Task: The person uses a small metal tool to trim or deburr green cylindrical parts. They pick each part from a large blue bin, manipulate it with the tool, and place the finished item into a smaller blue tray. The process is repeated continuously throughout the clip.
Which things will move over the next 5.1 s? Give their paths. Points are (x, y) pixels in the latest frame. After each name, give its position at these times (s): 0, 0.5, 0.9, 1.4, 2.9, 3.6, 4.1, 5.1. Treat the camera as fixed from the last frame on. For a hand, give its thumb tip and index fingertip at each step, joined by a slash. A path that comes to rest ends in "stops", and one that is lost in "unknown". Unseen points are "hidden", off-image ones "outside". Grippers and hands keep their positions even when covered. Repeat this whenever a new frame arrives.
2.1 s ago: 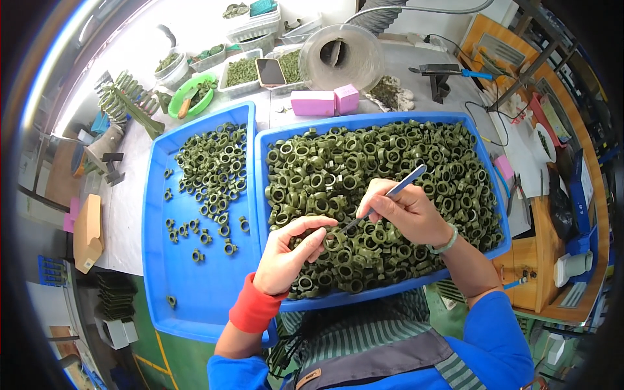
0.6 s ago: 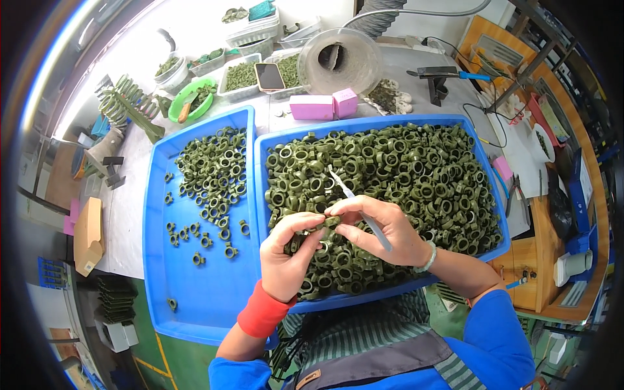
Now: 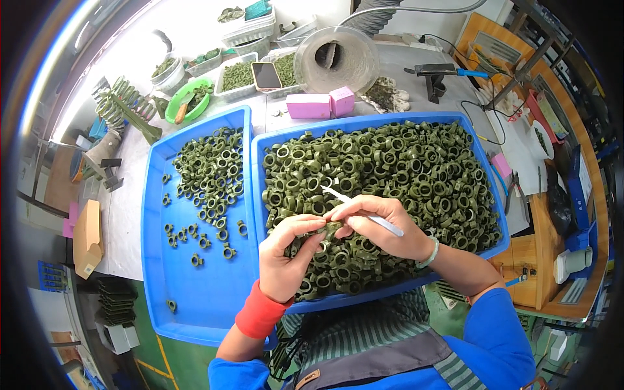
slim metal trimming knife: (364, 212) (361, 209) (360, 211) (358, 210) (364, 202) (380, 202) (376, 215) (361, 212)
green plastic ring part: (332, 227) (335, 228) (330, 229) (328, 229) (327, 224) (327, 230) (331, 241) (325, 221)
left hand: (321, 238)/(321, 225) (319, 237)/(325, 227) (319, 237)/(319, 225) (316, 236)/(315, 221) (315, 233)/(314, 218) (318, 233)/(325, 224) (323, 241)/(330, 233) (314, 228)/(312, 213)
right hand: (351, 222)/(336, 217) (348, 225)/(338, 219) (348, 223)/(337, 222) (344, 230)/(332, 220) (339, 234)/(343, 210) (368, 201)/(353, 204) (356, 227)/(350, 230) (339, 230)/(331, 214)

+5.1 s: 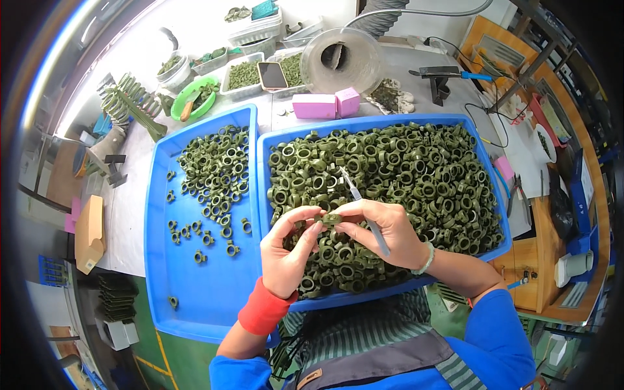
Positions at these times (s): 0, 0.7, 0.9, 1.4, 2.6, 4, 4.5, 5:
slim metal trimming knife: (366, 212) (366, 211) (367, 208) (366, 211) (363, 206) (369, 198) (364, 209) (361, 215)
green plastic ring part: (330, 219) (334, 224) (334, 225) (338, 230) (333, 224) (332, 222) (335, 227) (337, 229)
left hand: (318, 227)/(316, 211) (324, 237)/(322, 222) (321, 235)/(323, 222) (324, 236)/(328, 226) (321, 232)/(322, 221) (324, 236)/(322, 220) (326, 240)/(324, 224) (327, 241)/(327, 225)
right hand: (343, 228)/(336, 212) (350, 225)/(337, 217) (352, 220)/(339, 216) (351, 227)/(342, 225) (347, 225)/(347, 216) (345, 225)/(344, 207) (348, 226)/(336, 218) (343, 238)/(338, 223)

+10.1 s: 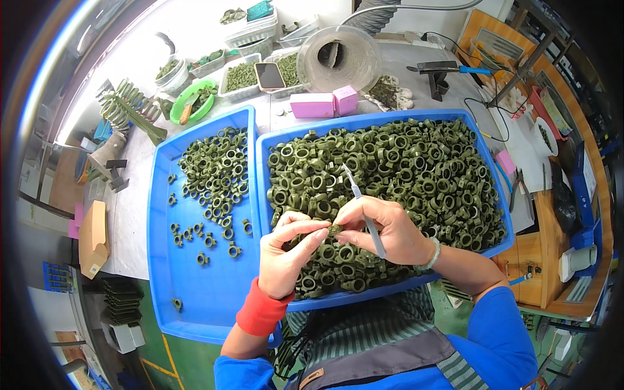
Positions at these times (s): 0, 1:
green plastic ring part: (335, 229) (224, 264)
left hand: (322, 235)/(326, 222) (287, 221)/(287, 206)

